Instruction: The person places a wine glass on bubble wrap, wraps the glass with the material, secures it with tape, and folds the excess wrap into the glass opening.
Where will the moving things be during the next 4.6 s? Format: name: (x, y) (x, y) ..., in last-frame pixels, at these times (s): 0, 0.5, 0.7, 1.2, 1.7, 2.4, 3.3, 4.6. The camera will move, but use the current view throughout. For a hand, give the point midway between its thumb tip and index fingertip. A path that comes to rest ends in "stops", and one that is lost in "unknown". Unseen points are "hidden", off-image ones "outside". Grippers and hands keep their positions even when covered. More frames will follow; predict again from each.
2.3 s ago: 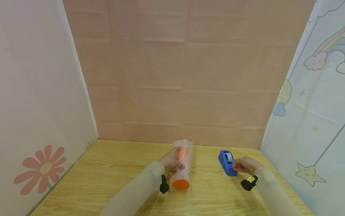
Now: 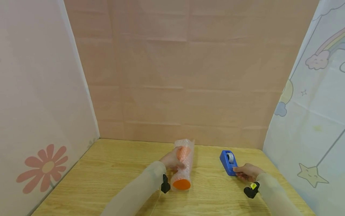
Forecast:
strip of clear tape: hidden hidden (236, 174) (213, 165) (196, 153) (190, 152) hidden hidden

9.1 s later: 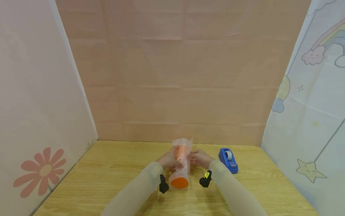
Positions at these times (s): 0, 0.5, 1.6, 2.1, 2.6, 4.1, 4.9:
orange wine glass in bubble wrap: (181, 164) (181, 164) (181, 163) (181, 158) (183, 146) (182, 151) (182, 152)
left hand: (184, 158) (183, 158) (184, 158) (185, 152) (185, 144) (182, 151) (182, 150)
right hand: (190, 158) (190, 157) (191, 155) (192, 150) (193, 141) (192, 150) (191, 150)

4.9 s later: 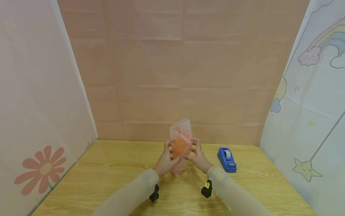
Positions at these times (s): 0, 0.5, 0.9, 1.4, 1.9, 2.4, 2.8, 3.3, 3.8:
left hand: (180, 149) (175, 143) (174, 132) (182, 136) (182, 138) (178, 141) (177, 140) (176, 138) (174, 139)

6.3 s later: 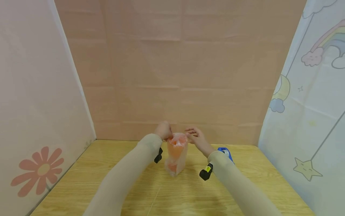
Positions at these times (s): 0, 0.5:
right hand: (188, 133) (184, 142)

